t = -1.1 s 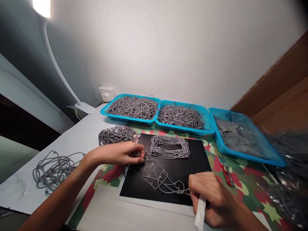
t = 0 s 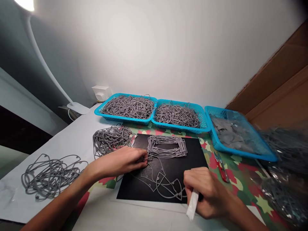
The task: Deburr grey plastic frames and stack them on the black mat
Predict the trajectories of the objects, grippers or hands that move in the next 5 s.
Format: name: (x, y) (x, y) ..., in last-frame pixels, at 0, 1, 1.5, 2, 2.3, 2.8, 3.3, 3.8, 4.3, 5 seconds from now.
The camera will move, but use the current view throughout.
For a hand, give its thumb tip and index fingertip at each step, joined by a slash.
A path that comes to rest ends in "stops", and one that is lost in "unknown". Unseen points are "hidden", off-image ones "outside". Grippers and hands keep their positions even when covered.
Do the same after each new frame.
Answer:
white deburring tool: (193, 204) (179, 192) (184, 199) (184, 190) (181, 187) (175, 174) (175, 171) (181, 168) (182, 169) (173, 173)
tangled bunch of grey frames: (150, 171) (105, 125) (87, 114) (101, 126) (111, 129) hidden hidden hidden hidden hidden
grey plastic frame: (169, 186) (160, 169) (162, 178) (164, 184) (164, 183) (163, 179) (164, 179) (165, 176) (162, 174) (158, 175)
left hand: (148, 163)/(143, 167) (100, 115)/(93, 119) (88, 110)/(87, 117) (96, 118)/(102, 122) (106, 116)/(110, 119) (105, 110)/(106, 115) (106, 123)/(107, 118) (167, 166)/(169, 161) (157, 153)/(150, 160) (157, 150)/(148, 156)
right hand: (192, 190)/(199, 198) (186, 189)/(184, 194) (190, 196)/(191, 198) (187, 184)/(188, 192) (185, 182)/(181, 184) (182, 174)/(176, 175) (182, 171)/(177, 175) (183, 169)/(179, 174) (182, 170)/(180, 173) (173, 173)/(174, 178)

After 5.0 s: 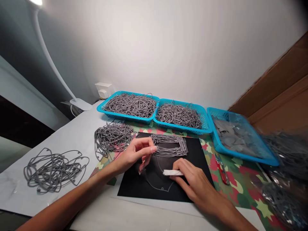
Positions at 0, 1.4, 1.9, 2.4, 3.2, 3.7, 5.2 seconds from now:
white deburring tool: (173, 173) hidden hidden hidden (189, 141) (183, 142) (176, 153)
grey plastic frame: (158, 175) (166, 178) (162, 179) (162, 180) (164, 146) hidden hidden
left hand: (158, 149)/(149, 155) (153, 165)/(142, 169) (149, 165)/(139, 168) (150, 167)/(139, 169) (152, 139)/(146, 144) (135, 128)/(131, 130) (113, 127)/(123, 130)

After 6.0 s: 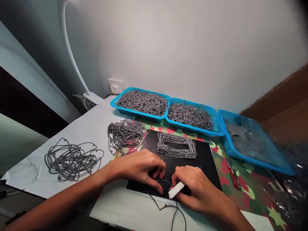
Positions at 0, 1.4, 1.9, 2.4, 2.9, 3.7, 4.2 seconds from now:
white deburring tool: (177, 189) (199, 163) (201, 189) (188, 162) (202, 175) (194, 165) (178, 171)
grey plastic frame: (167, 204) (176, 169) (172, 170) (167, 173) (173, 167) (173, 174) (170, 173)
left hand: (166, 196)/(158, 181) (165, 168)/(156, 167) (161, 184)/(154, 180) (157, 171)/(151, 165) (158, 164)/(155, 164) (165, 149)/(159, 150) (166, 148)/(162, 148)
right hand: (176, 191)/(176, 189) (190, 166)/(190, 166) (197, 189)/(197, 190) (185, 163)/(185, 164) (200, 173)/(196, 172) (189, 172)/(192, 171) (185, 176)/(179, 178)

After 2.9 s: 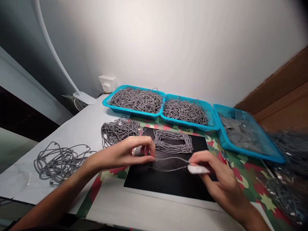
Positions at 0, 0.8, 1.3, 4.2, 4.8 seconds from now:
white deburring tool: (198, 169) (190, 160) (176, 167) hidden (182, 175)
grey plastic frame: (169, 164) (170, 171) (168, 169) hidden hidden
grey plastic frame: hidden hidden hidden (149, 154) (142, 154)
left hand: (154, 162)/(151, 163) (161, 147)/(155, 148) (162, 145)/(159, 146) (152, 162)/(149, 160) (143, 168)/(142, 165)
right hand: (197, 168)/(192, 167) (186, 167)/(189, 167) (183, 172)/(177, 174) unknown

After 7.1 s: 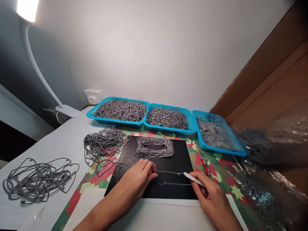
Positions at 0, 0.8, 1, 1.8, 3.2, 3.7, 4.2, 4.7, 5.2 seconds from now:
white deburring tool: (193, 178) (182, 178) (179, 172) (174, 139) (173, 142) (169, 149) (133, 194) (153, 172) (152, 170)
grey plastic frame: (172, 178) (163, 185) (162, 184) (155, 144) hidden hidden hidden hidden hidden
grey plastic frame: (111, 168) (111, 168) (111, 168) (111, 168) (111, 168) (122, 172) (124, 176) (129, 176) (133, 179)
left hand: (157, 171)/(154, 175) (146, 174)/(141, 175) (146, 176)/(140, 180) (142, 136)/(140, 138) (134, 133)/(130, 137) (117, 163)/(114, 167) (115, 168)/(119, 164) (113, 196)/(121, 189) (120, 169)/(118, 174)
right hand: (194, 180)/(188, 178) (181, 176)/(179, 176) (181, 174)/(178, 179) (167, 140)/(170, 146) (170, 139)/(171, 142) (166, 146)/(166, 150) (133, 189)/(132, 187) (162, 169)/(154, 172) (150, 177)/(153, 175)

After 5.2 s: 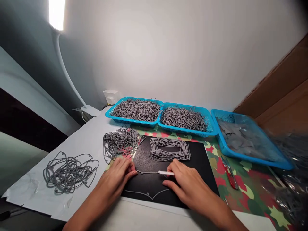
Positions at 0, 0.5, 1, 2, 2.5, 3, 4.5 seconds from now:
white deburring tool: (167, 173) (182, 156) (191, 148) (181, 173) (198, 141) (190, 146) (175, 153)
grey plastic frame: (148, 184) (162, 164) (168, 155) (162, 184) (169, 141) (168, 157) hidden
left hand: (134, 170)/(132, 174) (144, 157)/(146, 162) (155, 144)/(153, 148) (151, 170)/(145, 170) (154, 135)/(156, 137) (158, 143)/(156, 143) (166, 155)/(166, 150)
right hand: (164, 181)/(168, 179) (181, 159)/(176, 157) (180, 148)/(180, 154) (180, 174)/(183, 179) (188, 140)/(186, 142) (183, 147)/(185, 149) (174, 154)/(174, 152)

